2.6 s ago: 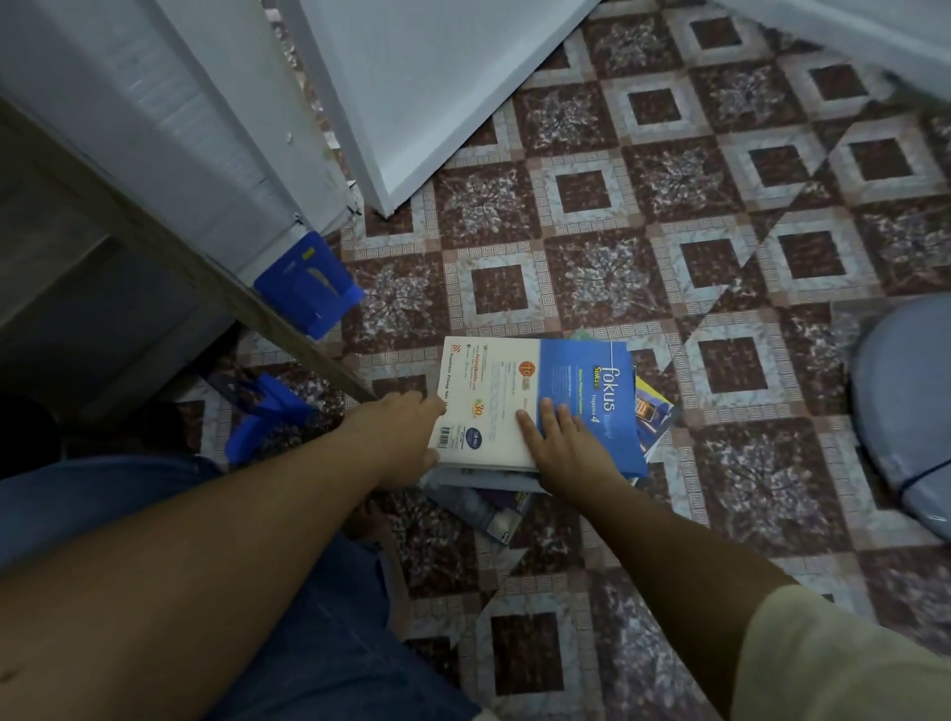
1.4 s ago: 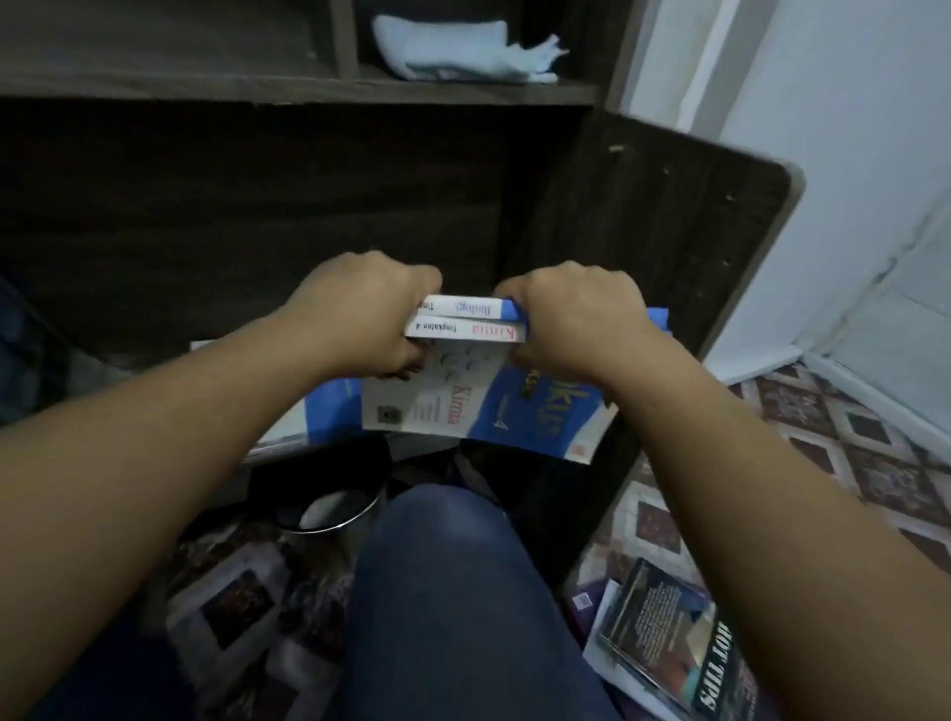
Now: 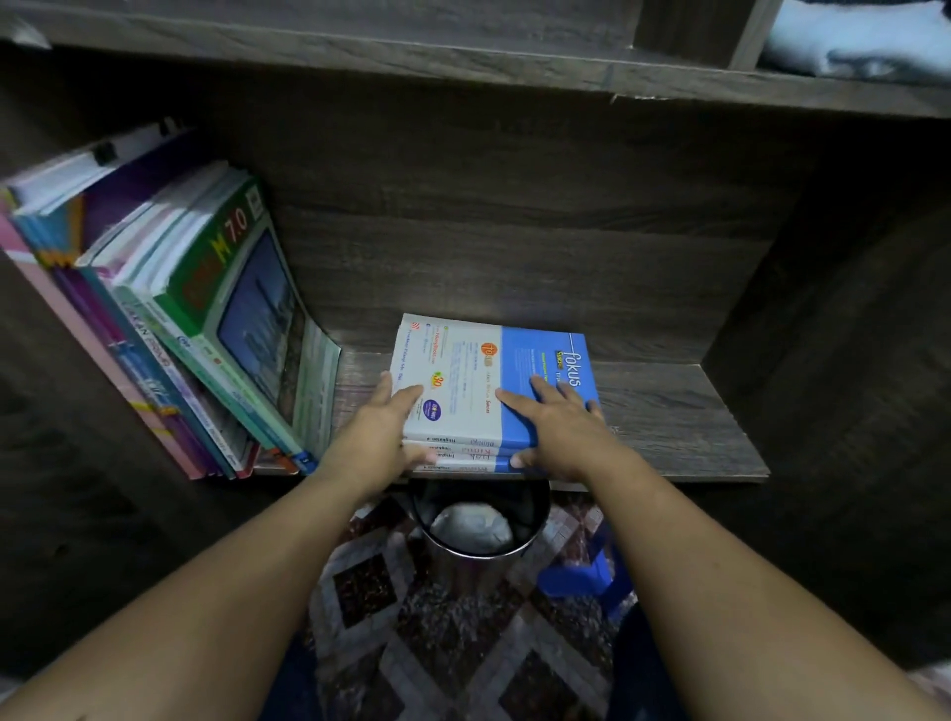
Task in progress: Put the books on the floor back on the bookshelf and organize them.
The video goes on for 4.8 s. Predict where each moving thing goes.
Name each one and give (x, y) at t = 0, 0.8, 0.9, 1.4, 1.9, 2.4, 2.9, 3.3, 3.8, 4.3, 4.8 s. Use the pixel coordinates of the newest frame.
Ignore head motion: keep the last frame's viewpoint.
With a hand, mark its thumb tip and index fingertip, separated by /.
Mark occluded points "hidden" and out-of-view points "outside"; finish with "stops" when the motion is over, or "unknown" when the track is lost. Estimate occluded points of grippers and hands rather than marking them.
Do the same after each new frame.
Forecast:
blue and white Fokus Biologi book: (490, 387) (481, 365) (478, 360) (406, 329) (281, 311) (270, 329) (256, 329) (257, 322) (245, 311) (256, 315) (250, 307)
blue and white Fokus Kimia book: (475, 453) (490, 402) stops
left hand: (436, 459)/(419, 379) (435, 431)/(426, 386) (438, 424)/(419, 389) (396, 377)/(387, 355) (306, 327)/(207, 234) (239, 317)/(186, 271) (151, 316)/(98, 263) (157, 316)/(95, 256) (154, 336)/(87, 282) (174, 338)/(96, 271) (172, 339)/(78, 270)
right hand: (512, 460)/(500, 383) (562, 387)/(548, 356) (557, 369)/(543, 343) (465, 391)/(457, 322) (439, 466)/(424, 409) (428, 476)/(418, 409) (326, 487)/(324, 407) (307, 472)/(314, 362) (272, 432)/(277, 348) (292, 318)/(288, 322) (278, 350)/(279, 321)

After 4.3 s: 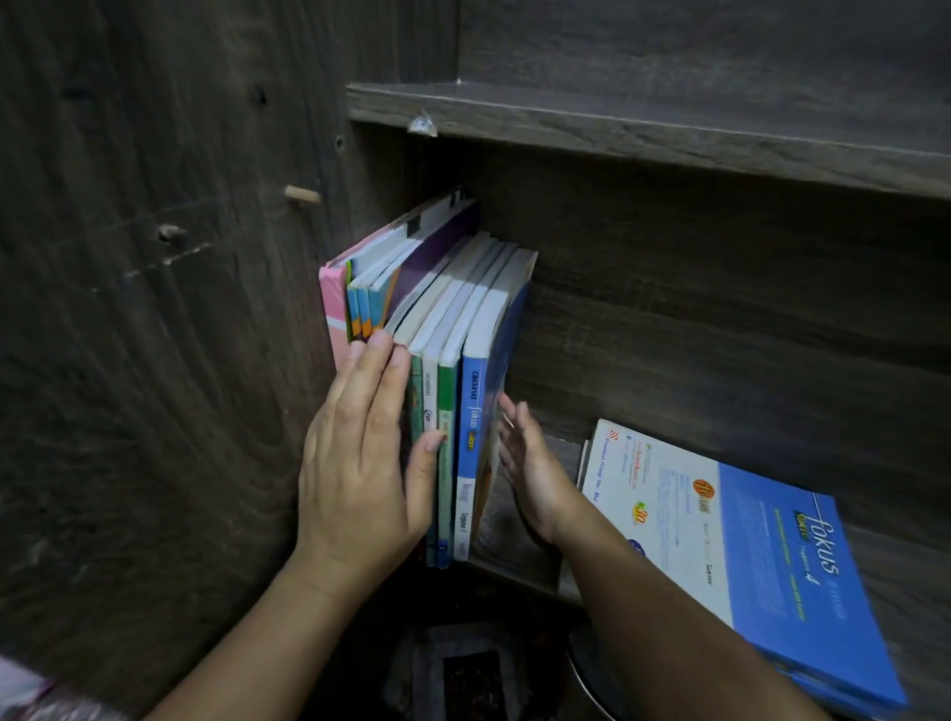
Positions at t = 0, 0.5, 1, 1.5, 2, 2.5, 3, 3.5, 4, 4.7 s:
blue and white Fokus Kimia book: (728, 553) (728, 553) (728, 553) (728, 553) (723, 549) (701, 508) (572, 426) (553, 413) (531, 416) (515, 415)
left hand: (427, 418)/(386, 343) (425, 419)/(374, 340) (596, 513)/(588, 472) (688, 608)/(690, 551) (691, 610)/(673, 538) (710, 545)/(721, 468) (580, 438)/(557, 340) (548, 382)/(519, 354) (498, 416)/(464, 310) (663, 618)/(701, 544)
right hand: (511, 399)/(492, 393) (495, 435)/(497, 399) (767, 557)/(746, 506) (863, 702)/(835, 623) (840, 669)/(790, 577) (855, 562)/(840, 495) (717, 629)/(681, 555) (694, 630)/(663, 578) (735, 642)/(703, 593) (792, 685)/(767, 575)

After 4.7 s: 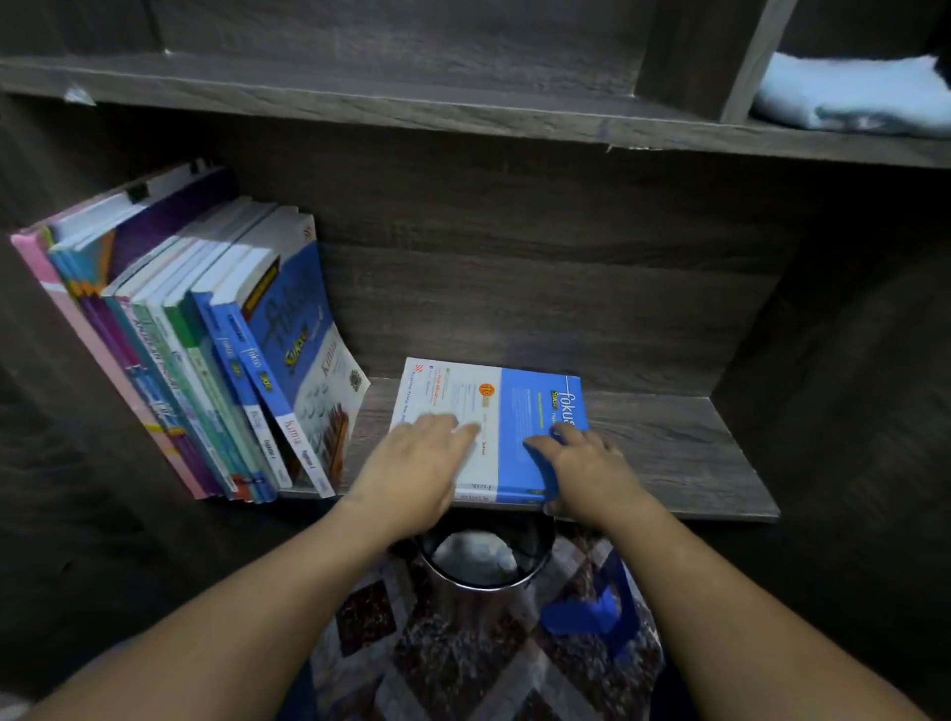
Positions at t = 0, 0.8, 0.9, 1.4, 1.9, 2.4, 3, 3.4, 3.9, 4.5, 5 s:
blue and white Fokus Fizik book: (493, 427) (468, 415) (454, 413) (327, 334) (328, 350) (310, 341) stops
second blue and white Fokus Kimia book: (498, 500) (498, 500) (498, 500) (498, 500) (498, 500) (498, 500) (450, 413) (408, 334) (346, 340) (337, 345) (405, 413)
left hand: (447, 483)/(468, 422) (472, 450)/(477, 389) (455, 444)/(470, 387) (323, 333)/(284, 261) (285, 332)/(279, 282) (434, 441)/(434, 372) (475, 440)/(471, 392) (410, 381)/(387, 372) (339, 310)/(313, 291) (331, 344)/(285, 282) (669, 512)/(660, 483)
right hand: (547, 504)/(531, 436) (547, 423)/(516, 407) (527, 420)/(510, 401) (494, 470)/(476, 435) (485, 486)/(471, 461) (550, 508)/(528, 436) (542, 427)/(525, 398) (527, 416)/(529, 359) (503, 447)/(497, 422) (514, 445)/(511, 423) (803, 522)/(789, 474)

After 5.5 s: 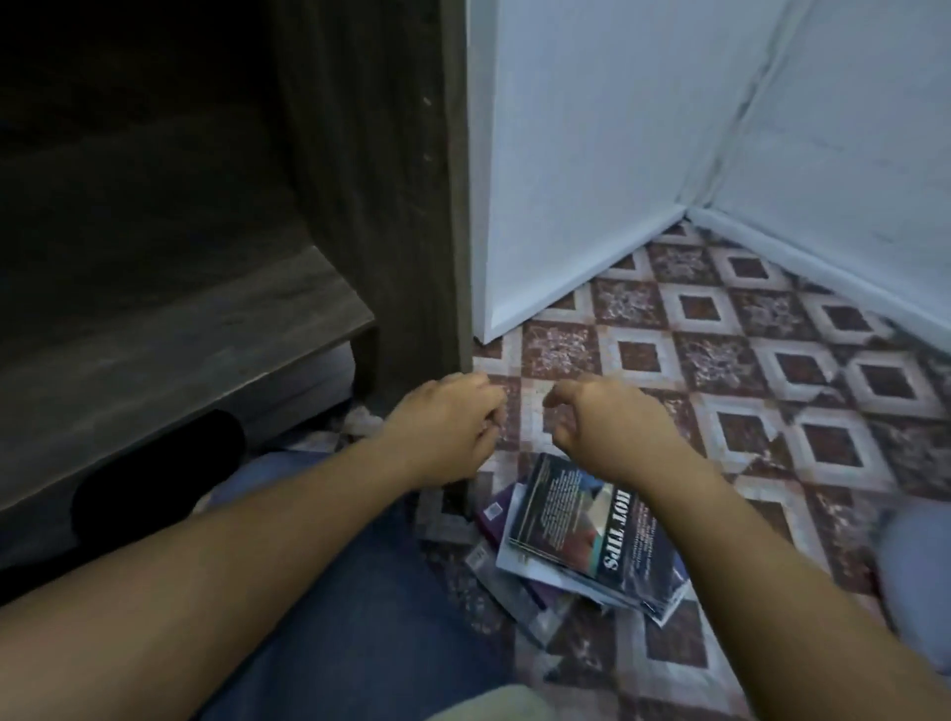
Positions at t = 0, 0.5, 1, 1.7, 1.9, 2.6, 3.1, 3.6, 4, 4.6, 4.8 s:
black Hot Tips book: (594, 532) (594, 532) (594, 532) (589, 526) (595, 507) (477, 367) (84, 300) (91, 374) (149, 401) (152, 383) (128, 379)
green Concise book: hidden hidden hidden hidden hidden (393, 432) hidden outside outside outside outside
left hand: (500, 424)/(496, 421) (530, 462)/(534, 450) (534, 488)/(544, 469) (521, 498)/(528, 484) (522, 489)/(529, 469) (442, 395)/(440, 366) outside outside (68, 512)/(28, 431) (24, 485)/(11, 434) (47, 491)/outside
right hand: (551, 415)/(548, 394) (593, 507)/(583, 489) (583, 566)/(587, 499) (586, 555)/(578, 511) (599, 525)/(588, 508) (492, 391)/(477, 371) (99, 289)/(51, 270) (81, 362)/(49, 348) (171, 458)/(107, 398) (173, 420)/(155, 361) (143, 374)/(114, 341)

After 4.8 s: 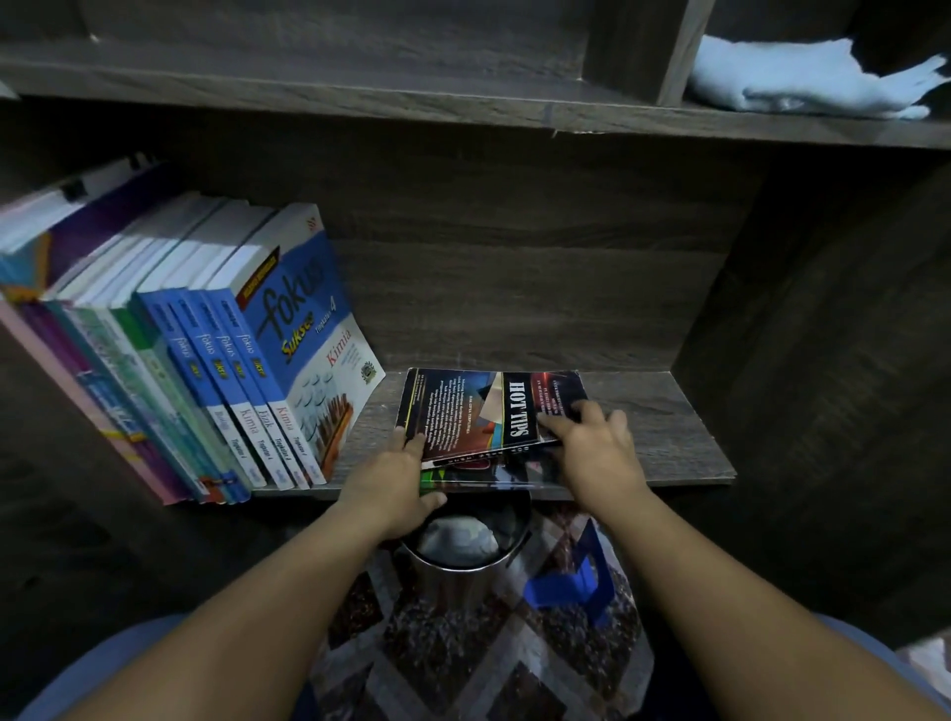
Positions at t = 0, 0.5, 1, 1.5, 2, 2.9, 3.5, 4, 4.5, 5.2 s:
black Hot Tips book: (493, 416) (448, 365) (349, 353) (329, 347) (298, 355) stops
green Concise book: (498, 473) (498, 473) (498, 473) (498, 473) (460, 431) (458, 425) (294, 335) (305, 353) (319, 361) (331, 347)
left hand: (445, 492)/(420, 428) (416, 419)/(420, 375) (339, 342)/(309, 281) (314, 345)/(256, 298) (307, 367)/(250, 285) (224, 327)/(214, 276) (186, 325)/(162, 279) (194, 335)/(163, 281) (200, 341)/(164, 284) (676, 548)/(668, 515)
right hand: (554, 439)/(541, 400) (512, 424)/(498, 369) (497, 497)/(480, 449) (496, 499)/(476, 448) (481, 488)/(474, 436) (475, 451)/(447, 409) (339, 390)/(342, 359) (311, 491)/(344, 353) (353, 469)/(342, 365) (802, 547)/(787, 496)

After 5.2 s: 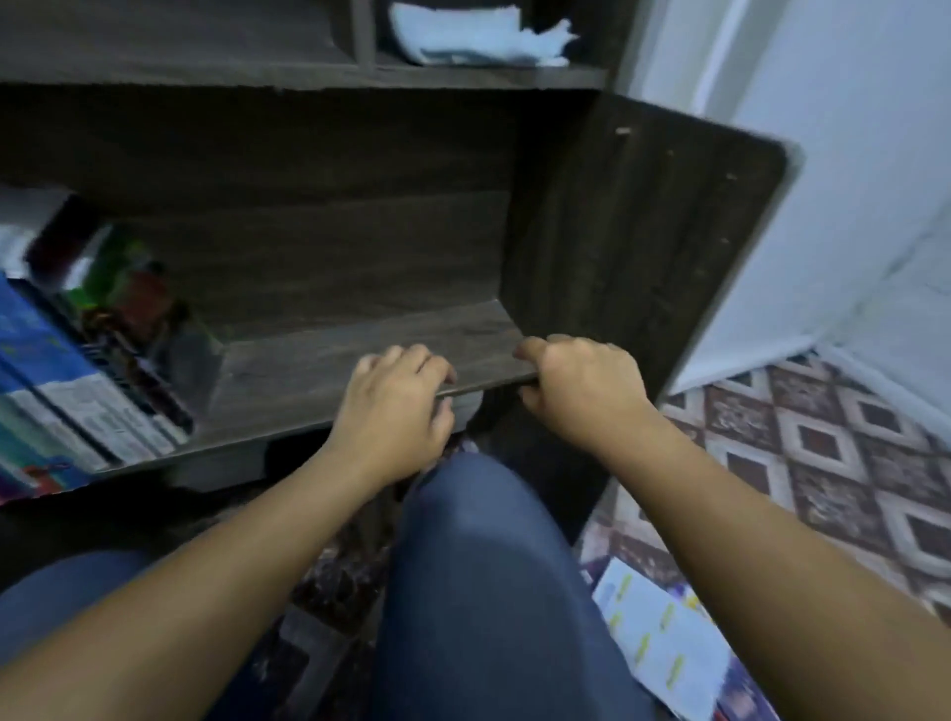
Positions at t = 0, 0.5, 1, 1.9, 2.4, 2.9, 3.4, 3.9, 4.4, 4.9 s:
small white SPM booklets: (661, 639) (661, 639) (661, 639) (672, 607) (674, 544) (520, 389) (281, 328) (295, 367) (294, 369) (328, 383)
left hand: (443, 405)/(441, 386) (668, 493)/(667, 492) (648, 554)/(652, 548) (642, 564)/(646, 549) (637, 544)/(649, 513) (465, 379)/(471, 367) (217, 381)/(229, 351) (284, 428)/(273, 386) (327, 419)/(309, 373) (548, 450)/(538, 442)
right hand: (522, 381)/(517, 352) (709, 549)/(704, 525) (659, 637)/(656, 612) (663, 653)/(671, 612) (711, 565)/(699, 552) (553, 403)/(528, 376) (340, 332)/(303, 294) (345, 412)/(317, 376) (387, 404)/(366, 380) (572, 438)/(557, 424)

